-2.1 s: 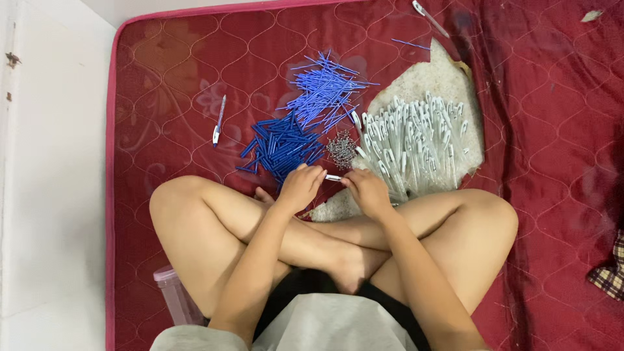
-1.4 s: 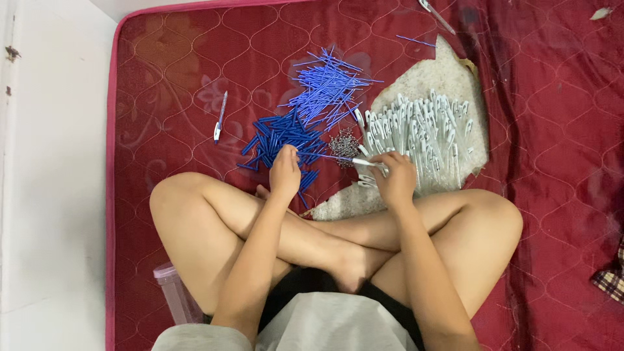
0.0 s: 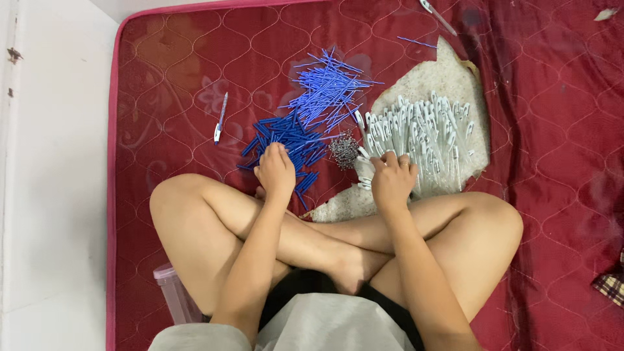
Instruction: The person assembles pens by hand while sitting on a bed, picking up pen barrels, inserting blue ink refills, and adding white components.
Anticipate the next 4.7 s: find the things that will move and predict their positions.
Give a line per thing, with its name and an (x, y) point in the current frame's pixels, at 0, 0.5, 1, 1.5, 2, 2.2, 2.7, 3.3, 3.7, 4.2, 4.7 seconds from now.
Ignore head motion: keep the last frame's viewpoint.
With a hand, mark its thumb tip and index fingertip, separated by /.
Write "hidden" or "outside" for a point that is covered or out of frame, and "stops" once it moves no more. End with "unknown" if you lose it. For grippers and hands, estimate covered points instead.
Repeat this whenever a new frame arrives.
clear pen with white clip: (221, 119) (221, 119) (222, 116) (326, 169) (340, 180) (337, 179) (378, 168) (369, 159) hidden hidden hidden
left hand: (280, 145)/(283, 151) (283, 90)/(281, 108) (220, 132)/(200, 128) (305, 172)/(306, 165) (326, 174)/(324, 180) (321, 167)/(317, 175) (275, 153)/(279, 155) (275, 152)/(277, 154) (285, 93)/(286, 109) (264, 108)/(259, 110) (317, 191)/(314, 180)
right hand: (379, 163)/(372, 162) (393, 165)/(402, 158) (391, 166)/(405, 159) (333, 181)/(337, 154) (341, 185)/(343, 178) (337, 183)/(337, 177) (376, 168)/(371, 163) (364, 164)/(367, 159) (388, 169)/(390, 163) (388, 176)/(398, 176) (362, 198)/(373, 181)

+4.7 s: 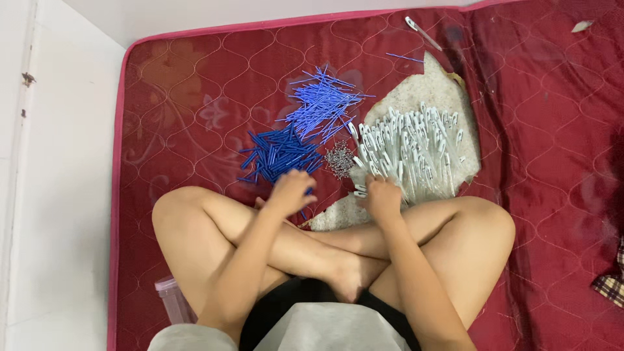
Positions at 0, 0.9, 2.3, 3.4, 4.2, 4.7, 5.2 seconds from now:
clear pen with white clip: hidden hidden (356, 178) (364, 171) (363, 172) (362, 174) (346, 189)
thin blue ink refill: hidden hidden hidden hidden (329, 168) (329, 173) (331, 183)
left hand: (315, 199)/(313, 189) (292, 186)/(297, 182) (341, 163)/(336, 159) (320, 134)/(316, 133) (308, 175)/(306, 174) (306, 178)/(305, 176) (323, 181)/(320, 180)
right hand: (360, 204)/(369, 188) (381, 182)/(386, 180) (346, 180)/(356, 182) (351, 167)/(357, 182) (353, 173)/(354, 166) (351, 174)/(352, 165) (336, 188)/(330, 182)

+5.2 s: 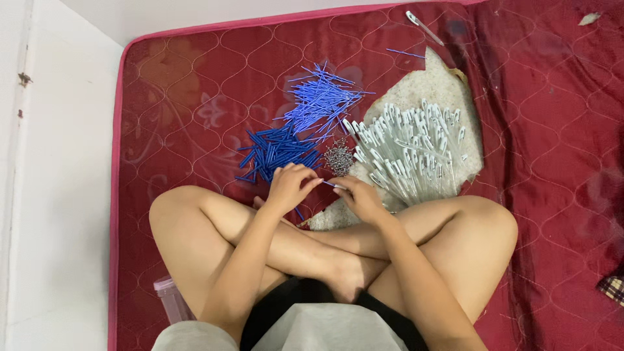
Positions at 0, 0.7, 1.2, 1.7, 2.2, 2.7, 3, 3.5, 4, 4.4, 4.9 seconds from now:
clear pen with white clip: (344, 189) (348, 187) (347, 189) (345, 192) (343, 194) (343, 193) (319, 161) (229, 131) stops
dark blue pen plunger: hidden (309, 207) (313, 183) (321, 187) (327, 191) hidden hidden hidden hidden hidden hidden
clear pen with white clip: hidden hidden hidden hidden hidden hidden hidden hidden (377, 162) (353, 173) (348, 179)
left hand: (320, 181)/(318, 180) (311, 212)/(305, 196) (310, 185)/(311, 183) (316, 186)/(317, 185) (326, 193)/(325, 190) (330, 193)/(333, 198) (293, 156)/(298, 152) (213, 136)/(197, 141) (330, 166)/(331, 156) (326, 160)/(325, 159) (332, 160)/(333, 159)
right hand: (334, 189)/(328, 182) (337, 185)/(333, 179) (336, 188)/(331, 183) (337, 193)/(331, 187) (333, 196)/(331, 189) (334, 197)/(331, 190) (336, 183)/(349, 160) (375, 176)/(383, 172) (375, 166)/(380, 164) (349, 175)/(352, 170) (344, 179)/(347, 174)

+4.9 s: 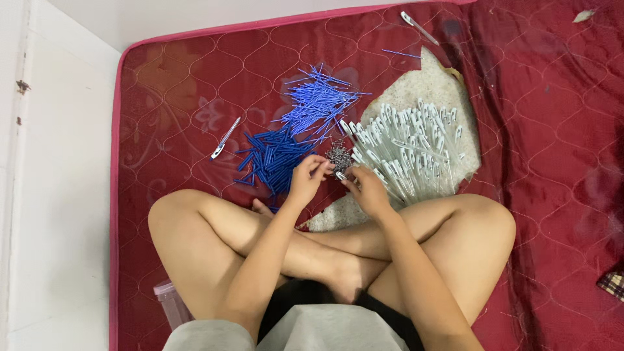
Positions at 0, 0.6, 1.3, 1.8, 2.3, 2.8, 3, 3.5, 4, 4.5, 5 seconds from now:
thin blue ink refill: hidden hidden (326, 155) (328, 171) (327, 172) (322, 179) (327, 165) (336, 167) (330, 176) stops
left hand: (329, 162)/(330, 161) (332, 153)/(338, 159) (318, 152)/(321, 153) (322, 166)/(325, 168) (319, 168)/(322, 173) (333, 186)/(326, 170) (314, 159)/(310, 159) (306, 173)/(304, 172) (307, 172)/(308, 170) stops
right hand: (342, 180)/(345, 176) (342, 177)/(345, 172) (348, 173)/(351, 168) (345, 180)/(345, 174) (343, 181)/(343, 176) (336, 190)/(329, 181) (344, 183)/(339, 172) (352, 183)/(346, 172) (351, 187)/(343, 179) stops

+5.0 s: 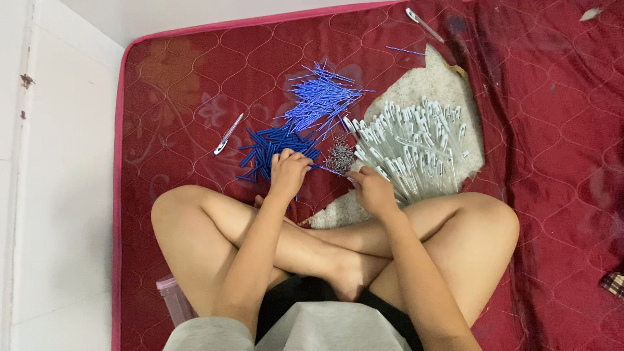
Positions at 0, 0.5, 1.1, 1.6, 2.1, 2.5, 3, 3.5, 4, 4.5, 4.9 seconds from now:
clear pen with white clip: (354, 179) (353, 180) (348, 181) (344, 188) (346, 180) (344, 180) (345, 181) (344, 182) (344, 182) (256, 106) (212, 122)
dark blue pen plunger: (318, 167) (327, 174) (331, 176) hidden hidden hidden hidden hidden hidden hidden hidden
left hand: (312, 166)/(314, 164) (321, 169)/(322, 169) (327, 174)/(333, 171) (334, 191)/(333, 188) (325, 168)/(326, 178) (327, 168)/(327, 175) (327, 169)/(328, 169) (330, 166)/(320, 182) (329, 164)/(320, 187) (233, 108)/(236, 115) (218, 124)/(203, 122)
right hand: (353, 183)/(347, 176) (354, 183)/(347, 178) (341, 181)/(340, 176) (337, 188)/(335, 186) (347, 185)/(345, 179) (341, 184)/(336, 175) (344, 188)/(339, 175) (341, 187)/(335, 179) (341, 187)/(334, 178) (364, 175)/(373, 166) (375, 177)/(382, 175)

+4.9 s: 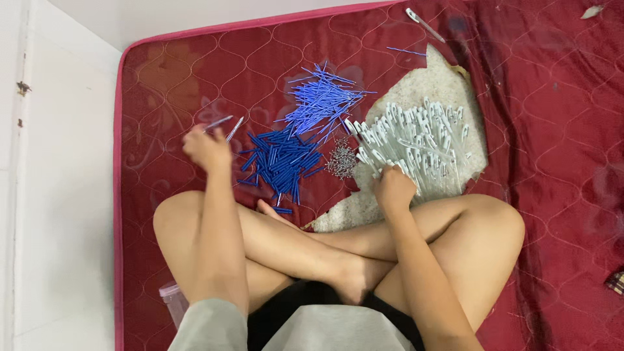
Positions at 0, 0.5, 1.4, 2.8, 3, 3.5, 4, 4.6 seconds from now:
clear pen barrel with white clip: hidden (378, 172) (354, 169) (363, 166) (361, 169) (359, 174) (345, 195) (356, 184)
thin blue ink refill: hidden hidden hidden (322, 157) (324, 170) (321, 172) (330, 189) (335, 178)
left hand: (217, 128)/(203, 127) (329, 167)/(329, 162) (331, 159)/(334, 159) (311, 165)/(309, 162) (311, 174)/(310, 172) (308, 174)/(309, 172) (332, 189)/(328, 185) (317, 179)/(313, 178)
right hand: (377, 179)/(384, 178) (372, 174)/(375, 177) (355, 170)/(353, 179) (364, 166)/(360, 167) (363, 169)/(359, 168) (359, 172)/(355, 171) (334, 195)/(326, 182) (350, 185)/(343, 177)

